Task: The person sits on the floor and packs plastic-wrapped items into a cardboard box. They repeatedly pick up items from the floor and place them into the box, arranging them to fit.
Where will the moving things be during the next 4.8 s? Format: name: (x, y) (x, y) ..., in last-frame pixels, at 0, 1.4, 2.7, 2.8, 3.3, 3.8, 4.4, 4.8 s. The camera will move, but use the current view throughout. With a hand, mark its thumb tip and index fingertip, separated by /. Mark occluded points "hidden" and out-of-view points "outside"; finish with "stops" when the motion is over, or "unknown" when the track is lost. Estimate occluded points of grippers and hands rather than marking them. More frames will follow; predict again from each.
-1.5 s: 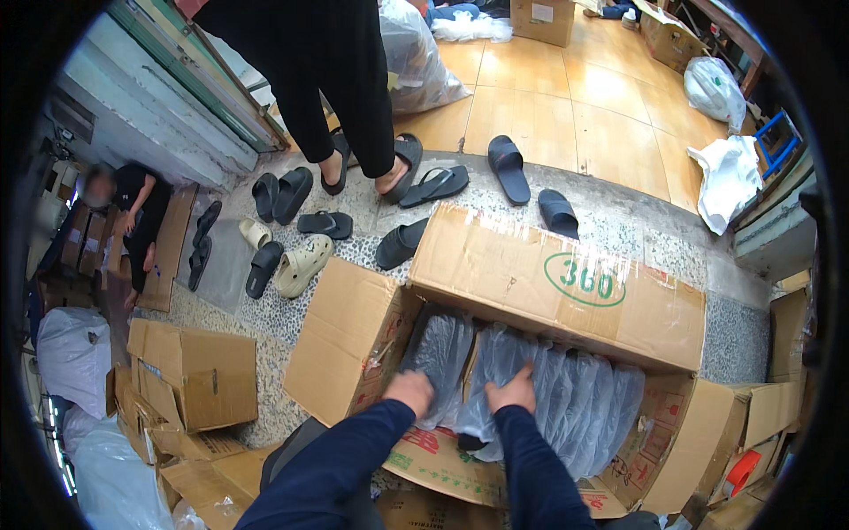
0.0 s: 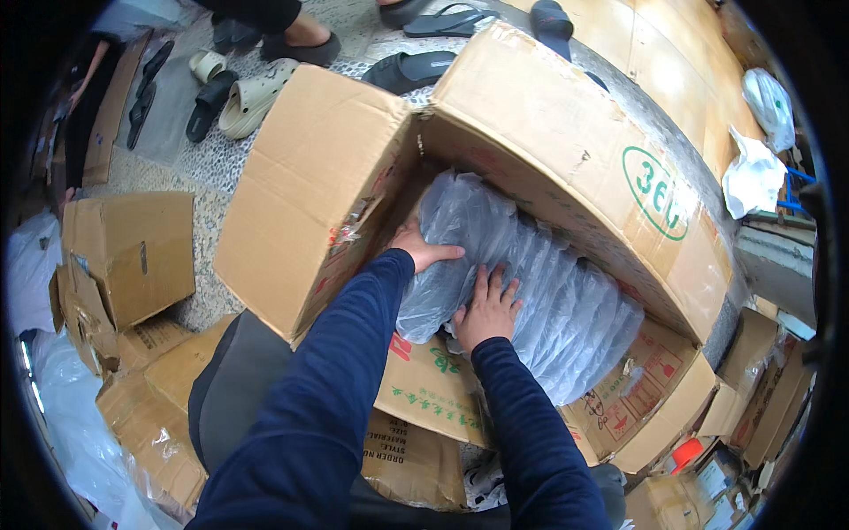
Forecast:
plastic-wrapped dark slippers: (442, 252) (436, 253) (460, 264) (460, 264) (460, 264) (460, 264) hidden hidden
row of plastic-wrapped slippers: (557, 311) (528, 311) (553, 312) stops
plastic-wrapped dark slippers: hidden hidden outside outside outside outside (439, 338) (396, 251)
plastic-wrapped dark slippers: hidden hidden outside outside outside outside (494, 323) (426, 244)
left hand: (460, 255)/(412, 219) (461, 236)/(446, 176) (456, 262)/(458, 232) (548, 411)/(571, 389) outside/(561, 518) outside (486, 331)/(418, 269) (426, 212)/(394, 199)
right hand: (464, 311)/(485, 269) (586, 329)/(612, 327) outside outside outside outside (521, 326)/(474, 310) (428, 230)/(484, 235)

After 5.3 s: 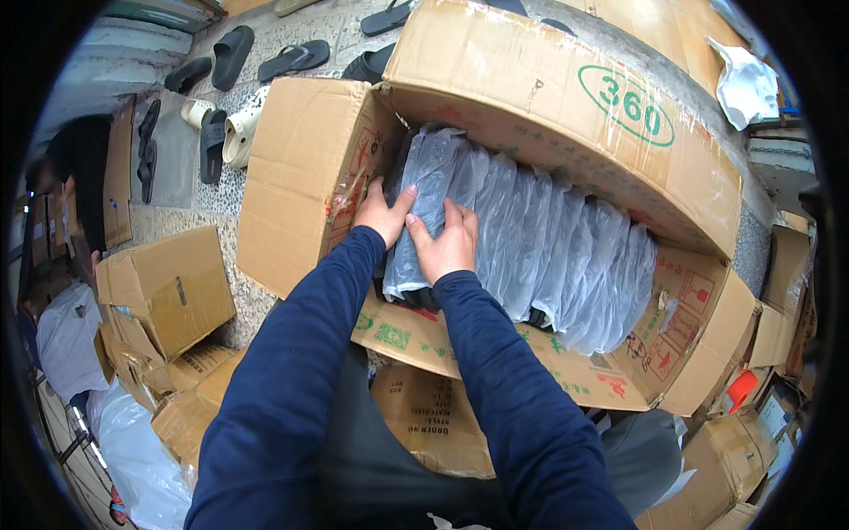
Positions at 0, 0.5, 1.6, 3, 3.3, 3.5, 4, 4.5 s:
plastic-wrapped dark slippers: (405, 212) (403, 206) (409, 205) (422, 201) (403, 202) stops
plastic-wrapped dark slippers: (428, 205) (462, 213) (648, 311) (667, 319) (696, 452) (672, 472) (683, 463) (676, 465)
left hand: (413, 188)/(378, 178) (453, 218)/(429, 197) (387, 208)/(366, 190) (419, 241)/(401, 192) (409, 272)/(426, 237) (412, 254)/(433, 219) (447, 250)/(424, 200) (458, 248)/(475, 231)
right hand: (411, 224)/(461, 200) (454, 225)/(477, 212) (652, 356)/(666, 324) (678, 361)/(685, 334) (701, 475)/(684, 450) (678, 493)/(669, 469) stops

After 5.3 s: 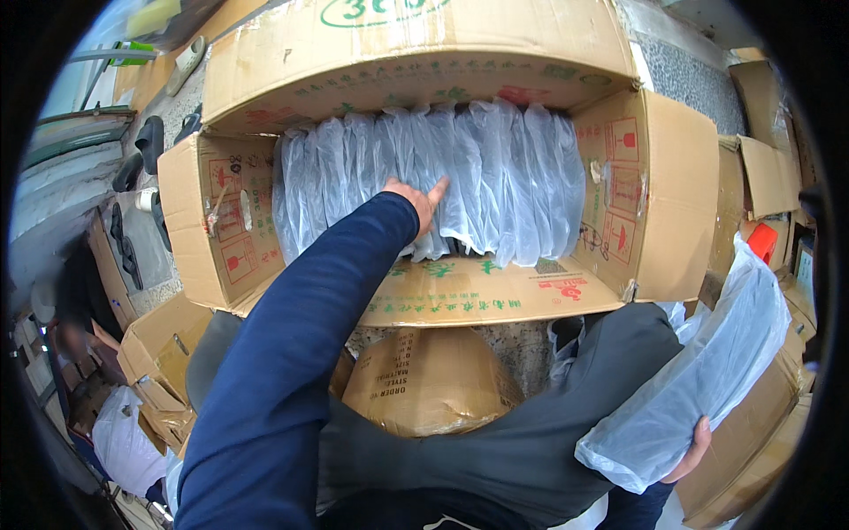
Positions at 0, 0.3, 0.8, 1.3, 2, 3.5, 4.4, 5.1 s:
plastic-wrapped dark slippers: (696, 378) (695, 375) (688, 380) (689, 383) (664, 343) (163, 253) (178, 257) (271, 174)
white paper sheet: hidden hidden hidden hidden hidden hidden (419, 180) (448, 180)
bunch of plastic-wrapped slippers: hidden hidden hidden hidden (686, 404) (686, 404) hidden (656, 376)
left hand: (421, 215)/(437, 192) (447, 218)/(445, 213) (486, 224)/(499, 186) (519, 209)/(514, 201) (638, 309)/(633, 257) (134, 277)/(150, 250) (148, 283)/(161, 261) (278, 203)/(248, 180)
right hand: (707, 419)/(695, 387) (704, 422)/(697, 388) (696, 433)/(697, 396) (691, 436)/(689, 400) (659, 434)/(680, 386) unknown

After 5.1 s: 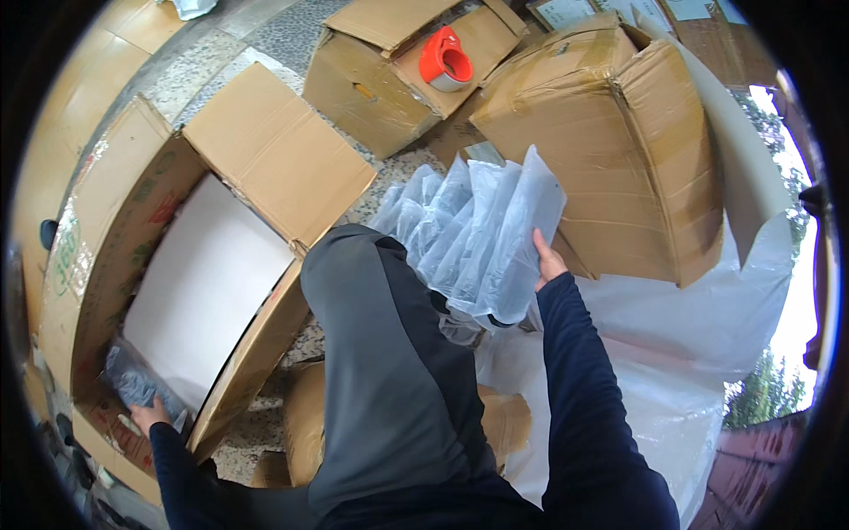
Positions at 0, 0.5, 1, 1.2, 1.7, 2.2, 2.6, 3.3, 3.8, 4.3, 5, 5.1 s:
plastic-wrapped dark slippers: (139, 382) (154, 383) (154, 383) (154, 383) (154, 383) (154, 383) (142, 376) (148, 380) (145, 409) (135, 398) stops
bunch of plastic-wrapped slippers: (504, 238) (523, 228) (515, 236) (517, 238) (318, 234) (184, 314) (184, 332) (183, 333) (157, 375) (151, 363) (147, 371) (147, 371)
left hand: (159, 396)/(133, 397) (531, 273)/(487, 230) (522, 241)/(477, 214) (523, 250)/(491, 223) (227, 307)/(213, 235) (166, 349)/(148, 350) (161, 390)/(143, 380) (152, 393)/(144, 393) (149, 391)/(132, 401) (206, 399)/(165, 367) (208, 399)/(188, 378) (209, 418)/(190, 396)
right hand: (539, 234)/(528, 237) (546, 244)/(521, 230) (538, 216)/(512, 203) (541, 216)/(515, 204) (457, 159)/(414, 155) (202, 302)/(213, 265) (186, 302)/(196, 270) (200, 291)/(203, 279) (155, 368)/(162, 344) (162, 371)/(168, 346) (478, 245)/(506, 211) (469, 233)/(493, 199)

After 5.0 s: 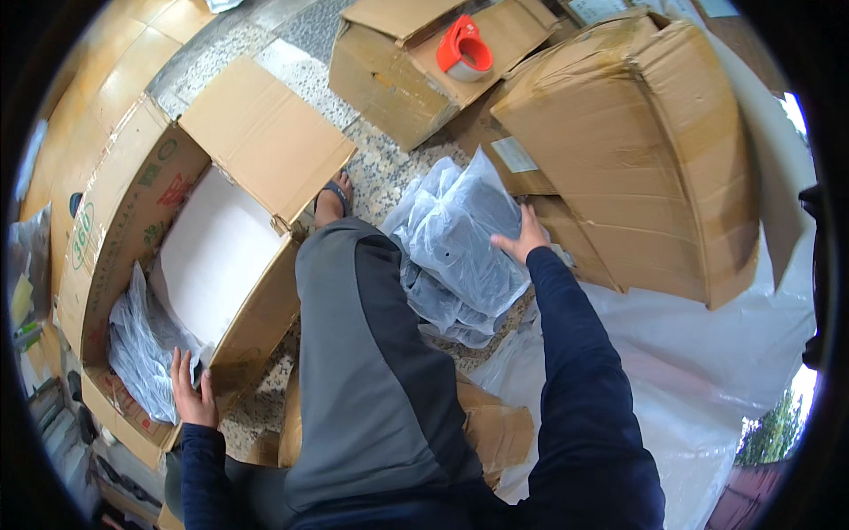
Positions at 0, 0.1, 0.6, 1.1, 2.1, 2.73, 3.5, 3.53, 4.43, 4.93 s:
plastic-wrapped dark slippers: (475, 236) (468, 235) (471, 255) (550, 215) (152, 316) (147, 330) (128, 349) stops
plastic-wrapped dark slippers: hidden hidden (482, 260) (567, 204) (185, 277) (171, 296) (160, 315) (165, 314) (199, 277) (197, 294)
left hand: (202, 375)/(184, 353) (199, 393)/(183, 370) (217, 439)/(206, 427) (229, 390)/(219, 365) (196, 331)/(164, 311) (188, 354)/(159, 326) (181, 356)/(154, 329) stops
right hand: (492, 243)/(525, 208) (482, 229)/(512, 195) (487, 250)/(493, 215) (566, 213)/(563, 188) (180, 286)/(203, 248) (176, 315)/(190, 262) (174, 281)/(157, 276) (176, 282)/(157, 263) (188, 265)/(224, 254) (192, 268)/(208, 254)

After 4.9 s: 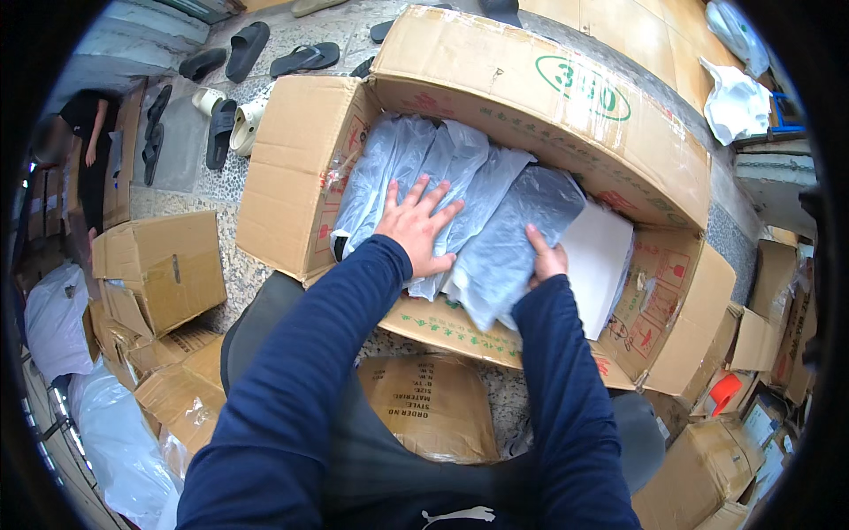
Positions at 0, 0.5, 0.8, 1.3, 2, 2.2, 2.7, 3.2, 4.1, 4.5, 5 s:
plastic-wrapped dark slippers: (363, 183) (384, 186) (397, 189) (381, 268) (375, 302) (382, 227) (400, 183) (390, 181) stops
bunch of plastic-wrapped slippers: (427, 185) (453, 202) (448, 212) (535, 254) (491, 315) (478, 248) (456, 210) (442, 179) (451, 191) stops
plastic-wrapped dark slippers: (478, 212) (506, 199) (506, 209) (667, 367) (582, 338) (553, 239) (511, 200) (492, 176) (497, 199) stops
plastic-wrapped dark slippers: (515, 245) (571, 252) (571, 252) (571, 252) (571, 252) (571, 252) (571, 252) (571, 252) (506, 242) (526, 240) (503, 237)
left hand: (453, 252)/(464, 198) (439, 158)/(389, 148) (416, 175)/(383, 175) (443, 205)/(419, 175) (412, 261)/(445, 251) (409, 228)/(427, 204) (427, 192)/(387, 159) (465, 266)/(453, 187) (472, 244)/(463, 187) (475, 247)/(471, 196) (481, 278)/(481, 208)
right hand: (537, 229)/(541, 230) (485, 190)/(495, 212) (475, 194)/(480, 212) (584, 244)/(599, 209) (590, 307)/(554, 277) (563, 254)/(530, 245) (488, 210)/(512, 208) (458, 197)/(497, 192) (510, 223)/(522, 222) (530, 213)/(524, 224) (511, 202)/(511, 217)

